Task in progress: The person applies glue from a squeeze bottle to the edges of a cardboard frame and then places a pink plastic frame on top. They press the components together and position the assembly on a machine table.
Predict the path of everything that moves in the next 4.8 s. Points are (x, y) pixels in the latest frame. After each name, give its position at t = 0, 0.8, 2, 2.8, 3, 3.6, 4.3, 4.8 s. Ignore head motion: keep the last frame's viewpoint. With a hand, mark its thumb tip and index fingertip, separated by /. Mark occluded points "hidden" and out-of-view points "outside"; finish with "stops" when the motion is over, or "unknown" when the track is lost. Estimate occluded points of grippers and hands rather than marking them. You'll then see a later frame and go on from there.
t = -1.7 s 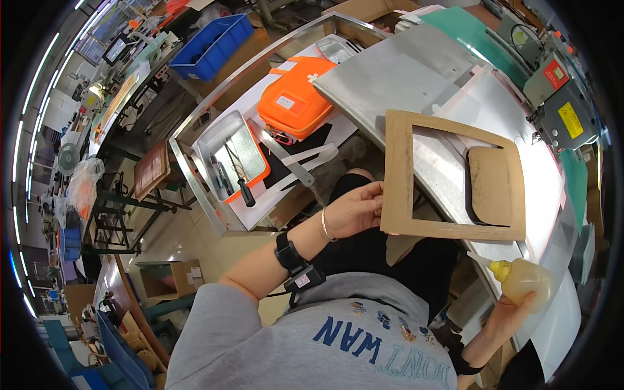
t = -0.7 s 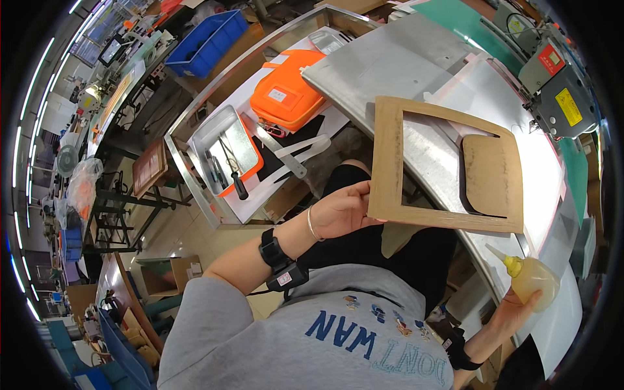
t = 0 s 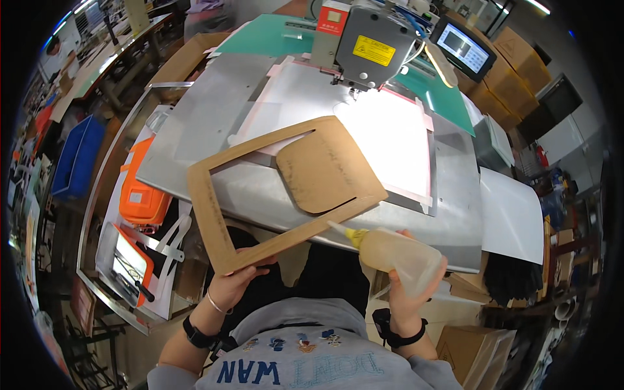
brown cardboard frame with flap: (296, 180) (293, 179) (293, 180) (268, 204) (268, 204) (267, 204) stops
glue squeeze bottle with yellow cap: (394, 256) (405, 257) (437, 225) (389, 237) (401, 211) (389, 214) (401, 216) (396, 236)
left hand: (255, 269)/(259, 248) (252, 269)/(254, 250) (249, 268)/(251, 250) (247, 265)/(253, 239) (256, 266)/(262, 242) (264, 264)/(270, 244) (260, 262)/(269, 242) (247, 264)/(259, 245)
right hand: (390, 264)/(425, 245) (399, 261)/(429, 247) (442, 232)/(462, 220) (405, 234)/(411, 213) (409, 221)/(415, 203) (395, 220)/(406, 201) (401, 226)/(418, 208) (403, 239)/(420, 223)

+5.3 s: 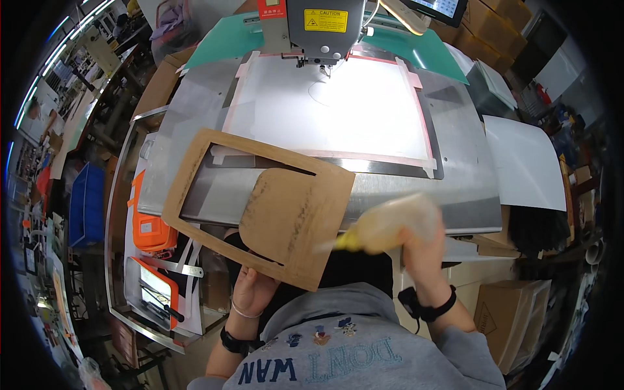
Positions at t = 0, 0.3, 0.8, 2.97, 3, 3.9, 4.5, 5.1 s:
glue squeeze bottle with yellow cap: (391, 225) (401, 208) (385, 244) (397, 191) (401, 182) (336, 158) (307, 171) (291, 199)
left hand: (253, 268)/(262, 247) (252, 269)/(260, 247) (249, 270)/(261, 245) (250, 271)/(256, 247) (249, 272)/(256, 247) (257, 271)/(258, 230) (269, 267)/(267, 228) (269, 268)/(267, 225)
right hand: (393, 234)/(408, 207) (400, 219)/(413, 197) (400, 233)/(410, 210) (403, 187)/(420, 169) (403, 184)/(422, 167) (336, 174)/(352, 153) (308, 185)/(323, 157) (293, 208)/(311, 164)

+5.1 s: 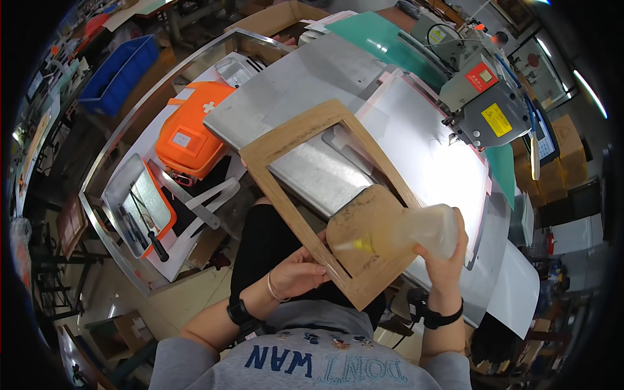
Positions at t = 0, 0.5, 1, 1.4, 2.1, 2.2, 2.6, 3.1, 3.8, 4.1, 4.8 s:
brown cardboard frame with flap: (347, 214) (346, 211) (346, 211) (345, 211) (342, 215) (343, 216) (343, 219) (342, 223) (339, 227) (339, 227) (332, 229)
glue squeeze bottle with yellow cap: (408, 232) (414, 236) (448, 239) (425, 268) (438, 235) (421, 253) (403, 248) (435, 221) (429, 224) (434, 228) (434, 228)
left hand: (325, 270)/(338, 229) (323, 272)/(335, 228) (321, 273)/(334, 229) (317, 273)/(329, 227) (315, 276)/(329, 231) (316, 276)/(330, 232) (318, 277)/(334, 234) (313, 280)/(330, 235) (308, 283)/(328, 236) (308, 283)/(328, 236) (293, 286)/(318, 240)
right hand: (414, 243)/(436, 215) (416, 254)/(432, 217) (445, 257)/(464, 231) (433, 269)/(461, 240) (442, 250)/(457, 232) (432, 260)/(447, 237) (407, 250)/(426, 236) (437, 229)/(457, 218) (426, 233)/(450, 219) (428, 238)/(453, 225) (431, 237)/(458, 226)

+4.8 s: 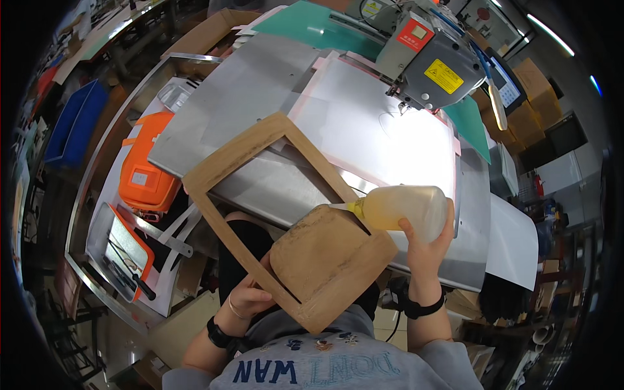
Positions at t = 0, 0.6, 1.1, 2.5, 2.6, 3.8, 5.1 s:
brown cardboard frame with flap: (295, 233) (294, 233) (295, 230) (294, 232) (292, 232) (283, 232) (270, 233)
glue squeeze bottle with yellow cap: (399, 210) (428, 210) (437, 214) (415, 242) (419, 232) (427, 224) (414, 191)
left hand: (268, 298)/(285, 246) (265, 299)/(282, 248) (261, 299)/(278, 247) (260, 300)/(278, 247) (260, 300)/(279, 248) (248, 296)/(264, 246) (229, 293)/(246, 245)
right hand: (397, 221)/(425, 201) (428, 211)/(442, 189) (438, 219)/(452, 195) (417, 246)/(438, 225) (420, 239)/(441, 220) (436, 224)/(443, 206) (422, 194)/(426, 170)

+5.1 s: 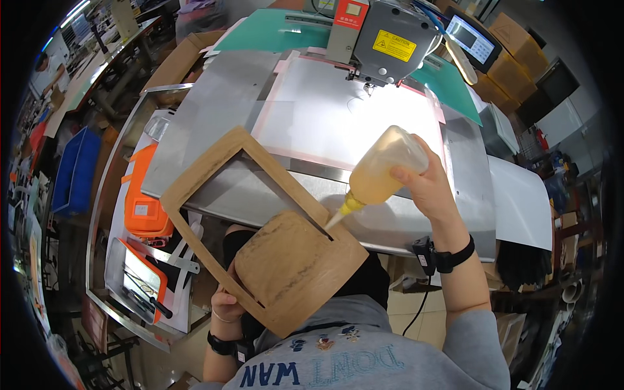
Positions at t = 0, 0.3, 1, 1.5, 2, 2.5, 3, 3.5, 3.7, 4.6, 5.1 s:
brown cardboard frame with flap: (261, 238) (260, 238) (255, 236) (265, 238) (253, 269) (265, 265) (264, 269) (265, 269) (264, 268) (308, 223) (343, 238)
glue squeeze bottle with yellow cap: (384, 169) (408, 191) (416, 194) (402, 183) (391, 139) (376, 141) (369, 153) (367, 184) (369, 174) (372, 129) (352, 138)
left hand: (232, 301)/(243, 254) (230, 301)/(242, 253) (229, 299)/(242, 254) (236, 299)/(246, 247) (189, 267)/(215, 252) (197, 253)/(227, 243) (195, 254)/(227, 247) (195, 254)/(227, 248) (194, 255)/(227, 249) (261, 263)/(277, 250) (300, 293)/(307, 275)
right hand: (391, 170)/(393, 145) (412, 186)/(412, 160) (422, 191)/(421, 165) (413, 175)/(404, 159) (415, 128)/(398, 112) (390, 138)/(387, 125) (381, 152)/(378, 134) (379, 176)/(376, 155) (383, 162)/(379, 144) (393, 122)/(381, 113) (367, 137)/(364, 126)

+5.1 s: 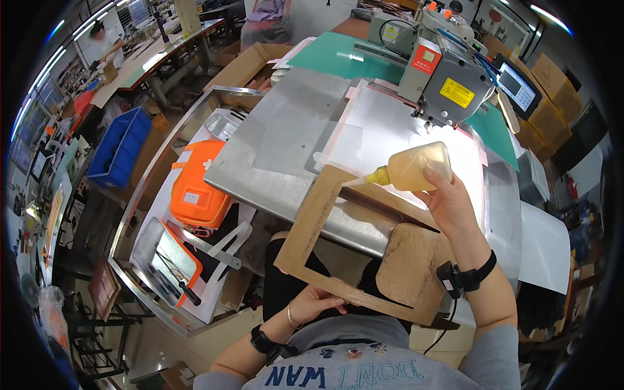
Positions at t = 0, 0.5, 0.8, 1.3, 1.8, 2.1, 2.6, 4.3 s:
brown cardboard frame with flap: (390, 256) (391, 252) (391, 253) (389, 255) (384, 257) (382, 263) (403, 235) (376, 229)
glue squeeze bottle with yellow cap: (414, 169) (403, 180) (410, 170) (389, 213) (375, 225) (367, 237) (358, 254) (223, 262)
left hand: (342, 301)/(350, 286) (346, 298)/(352, 287) (347, 299)/(353, 288) (348, 298)/(355, 289) (349, 298)/(358, 286) (349, 298)/(358, 287) (337, 293)/(345, 274) (227, 270)/(207, 257)
right hand: (428, 170)/(424, 160) (415, 182)/(416, 168) (418, 177)/(419, 163) (404, 210)/(406, 194) (394, 221)/(397, 202) (382, 235)/(387, 213) (384, 252)/(369, 231) (272, 271)/(262, 277)

